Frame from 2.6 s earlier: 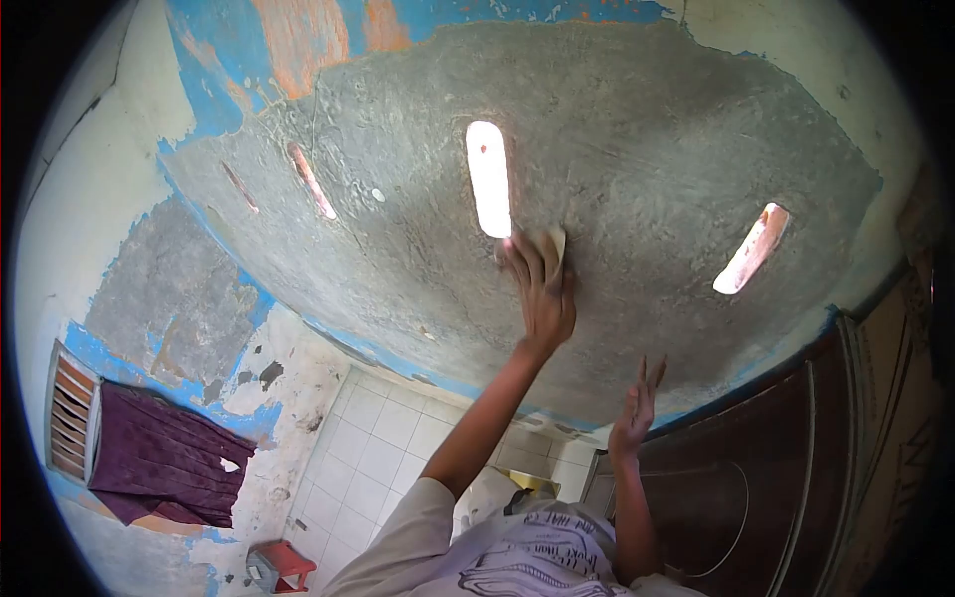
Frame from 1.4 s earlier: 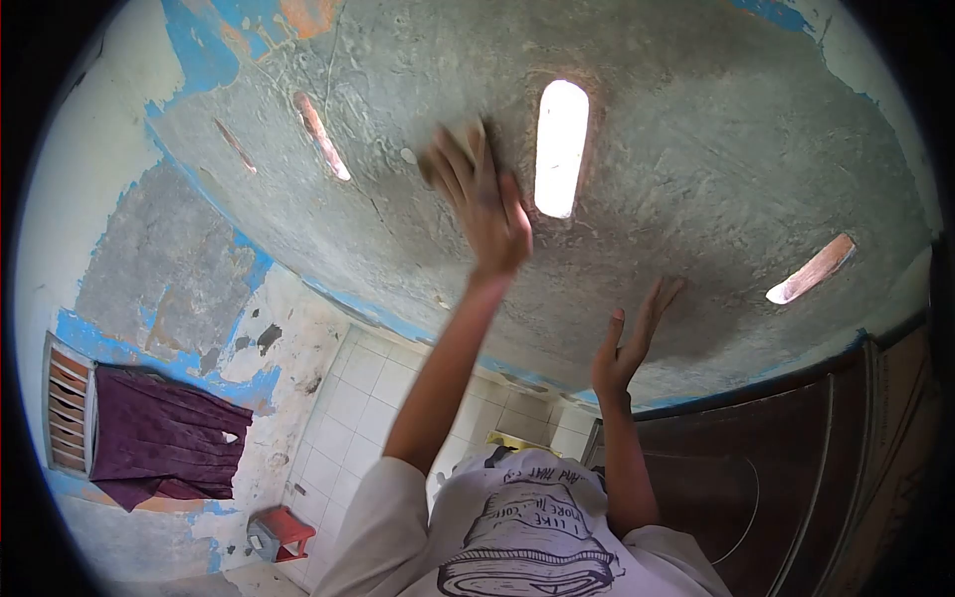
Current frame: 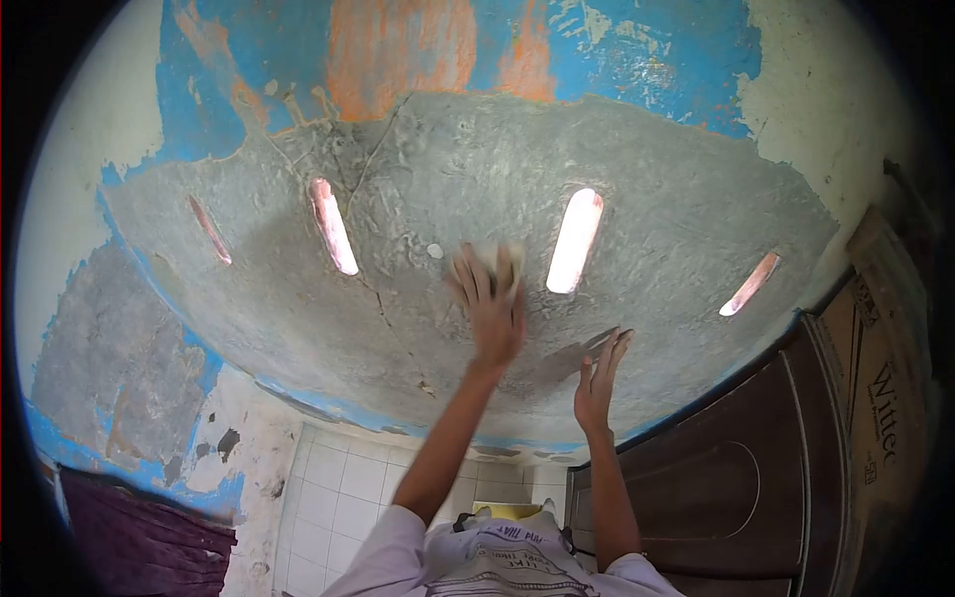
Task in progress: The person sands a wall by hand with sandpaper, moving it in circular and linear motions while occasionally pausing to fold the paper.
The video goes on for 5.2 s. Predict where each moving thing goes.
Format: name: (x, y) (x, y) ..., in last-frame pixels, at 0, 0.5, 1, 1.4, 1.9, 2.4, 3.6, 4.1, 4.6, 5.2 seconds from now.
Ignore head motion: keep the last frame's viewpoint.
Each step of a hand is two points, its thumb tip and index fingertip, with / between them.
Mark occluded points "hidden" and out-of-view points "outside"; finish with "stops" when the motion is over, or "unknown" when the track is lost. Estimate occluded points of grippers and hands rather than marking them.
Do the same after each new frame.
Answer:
folded sheet of sandpaper: (495, 269) (504, 306) (498, 308) (473, 149) (530, 124) (584, 152) (460, 133) (450, 206) (539, 399) (545, 446)
left hand: (519, 282)/(502, 246) (527, 316)/(505, 287) (525, 316)/(507, 285) (511, 178)/(487, 127) (577, 148)/(558, 91) (603, 181)/(588, 126) (493, 158)/(482, 108) (485, 230)/(474, 188) (543, 414)/(545, 402) (513, 441)/(529, 431)
right hand: (587, 355)/(618, 329) (582, 364)/(616, 342) (589, 365)/(624, 342) (618, 354)/(651, 337) (620, 360)/(648, 338) (641, 361)/(673, 332) unknown

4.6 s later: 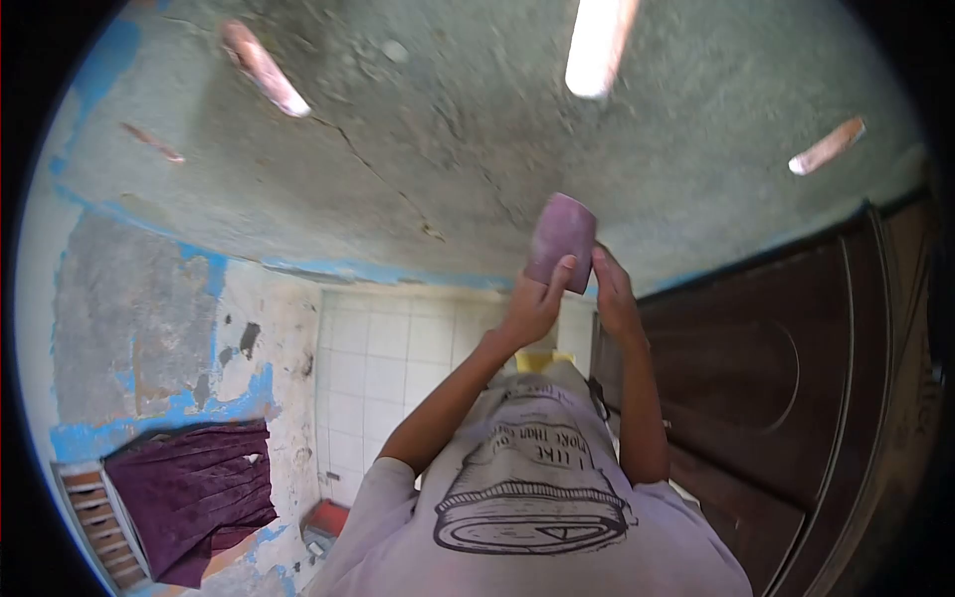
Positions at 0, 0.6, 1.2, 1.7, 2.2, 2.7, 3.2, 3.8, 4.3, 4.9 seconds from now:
folded sheet of sandpaper: (563, 242) (571, 302) (602, 331) (642, 301) (802, 175) hidden hidden outside outside outside
left hand: (569, 262)/(571, 245) (531, 297)/(551, 283) (578, 316)/(571, 304) (597, 303)/(584, 273) (523, 109)/(502, 54) (527, 106)/(503, 62) (529, 109)/(505, 65) (527, 110)/(508, 72) (528, 115)/(504, 70) (463, 86)/(428, 40)
right hand: (599, 252)/(585, 242) (590, 301)/(599, 290) (612, 334)/(601, 307) (644, 302)/(628, 284) (780, 184)/(796, 127) unknown

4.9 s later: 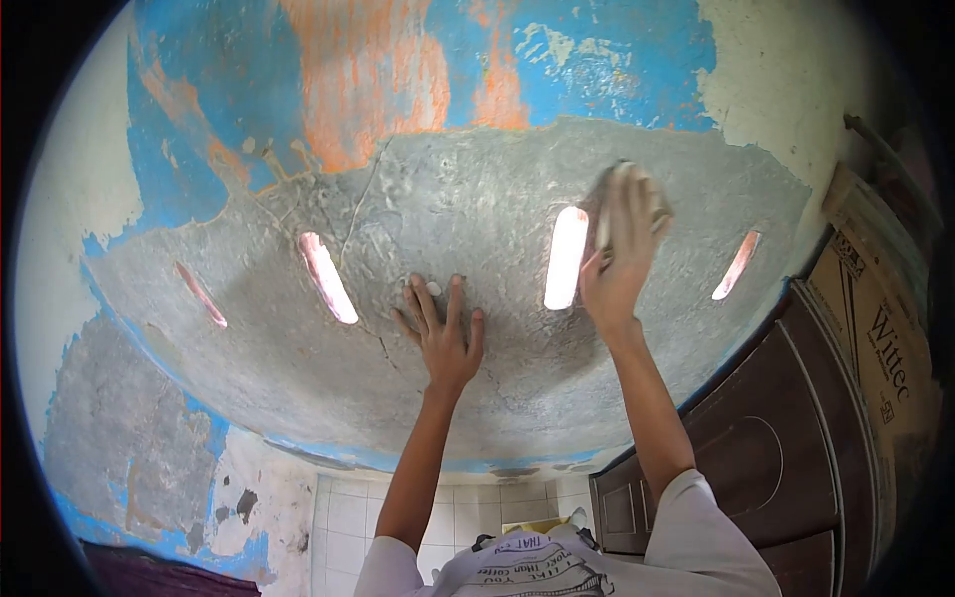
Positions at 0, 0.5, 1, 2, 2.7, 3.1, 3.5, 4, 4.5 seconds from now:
folded sheet of sandpaper: (630, 209) (623, 214) (545, 225) (525, 210) (606, 176) (496, 211) (605, 147) (503, 189) (612, 176)
right hand: (603, 239)/(612, 177) (592, 243)/(598, 188) (534, 259)/(511, 216) (505, 264)/(486, 195) (530, 230)/(539, 160) (495, 246)/(487, 176) (532, 185)/(559, 114) (489, 227)/(490, 159) (574, 203)/(596, 147)

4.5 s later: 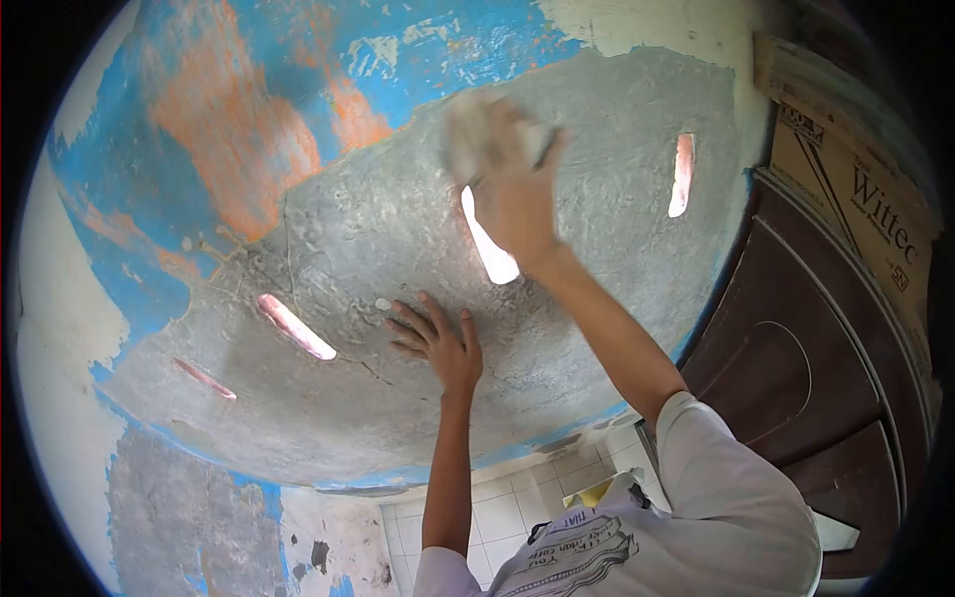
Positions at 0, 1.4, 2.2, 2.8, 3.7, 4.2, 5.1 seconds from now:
folded sheet of sandpaper: (495, 139) (717, 106) (745, 139) (716, 216) (589, 387) (550, 391) (340, 189)
left hand: (466, 314)/(420, 292) (565, 243)/(539, 215) unknown
right hand: (472, 179)/(466, 120) (691, 123)/(701, 80) (722, 140)/(730, 112) (700, 218)/(707, 191) (602, 385)/(594, 388) (567, 403)/(567, 402) (611, 283)/(620, 256)

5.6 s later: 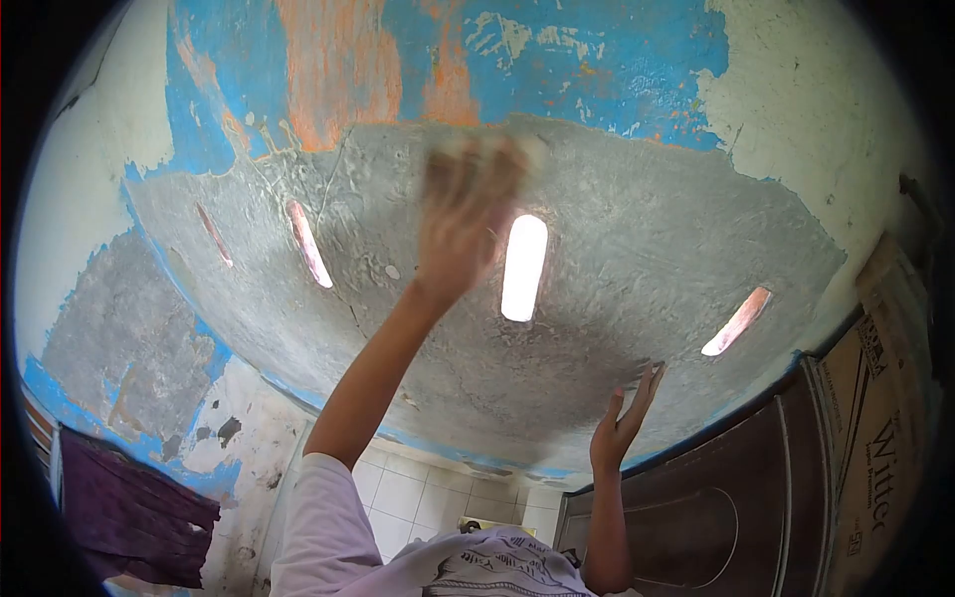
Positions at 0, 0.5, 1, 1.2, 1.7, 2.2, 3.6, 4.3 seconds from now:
folded sheet of sandpaper: (485, 167) (440, 143) (601, 201) (490, 156) (579, 180) (522, 164) (387, 160) (403, 154)
left hand: (501, 199)/(520, 158) (470, 167)/(477, 124) (576, 228)/(633, 195) (521, 191)/(536, 141) (567, 208)/(621, 177) (508, 195)/(556, 153) (421, 190)/(411, 146) (434, 183)/(435, 145)

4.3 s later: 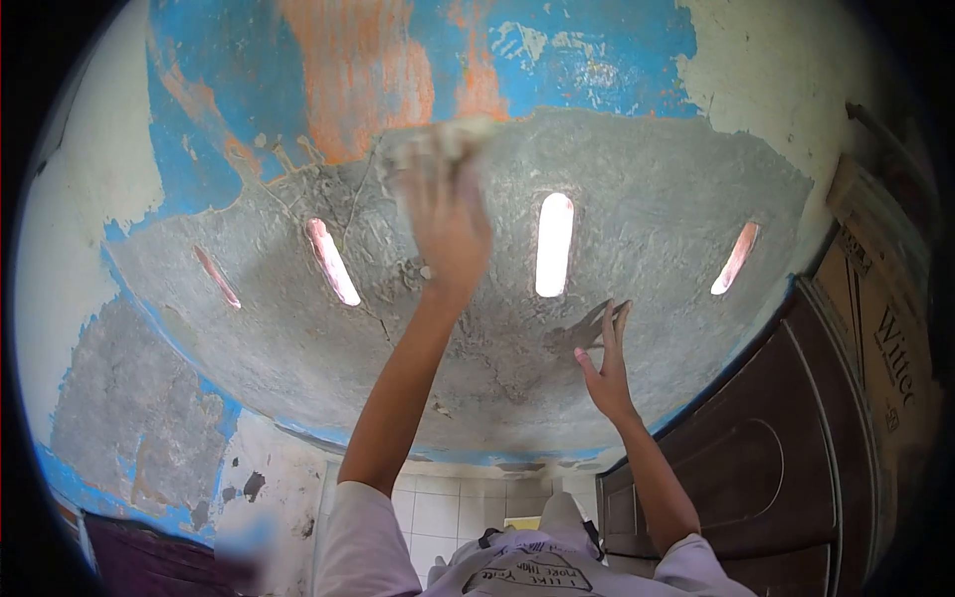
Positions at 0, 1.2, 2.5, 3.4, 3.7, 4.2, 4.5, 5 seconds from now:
folded sheet of sandpaper: (440, 152) (482, 172) (431, 128) (529, 152) (583, 164) (537, 129) (629, 141) (570, 160)
left hand: (471, 176)/(471, 141) (492, 202)/(503, 174) (452, 153)/(465, 112) (527, 184)/(547, 145) (583, 198)/(595, 165) (557, 151)/(563, 100) (621, 175)/(653, 133) (594, 186)/(591, 142)
right hand: (578, 348)/(614, 299) (589, 343)/(619, 296) (601, 350)/(622, 305) (662, 328)/(680, 294) (681, 322)/(701, 288) (704, 318)/(725, 286) (699, 318)/(728, 281) (675, 348)/(700, 304)

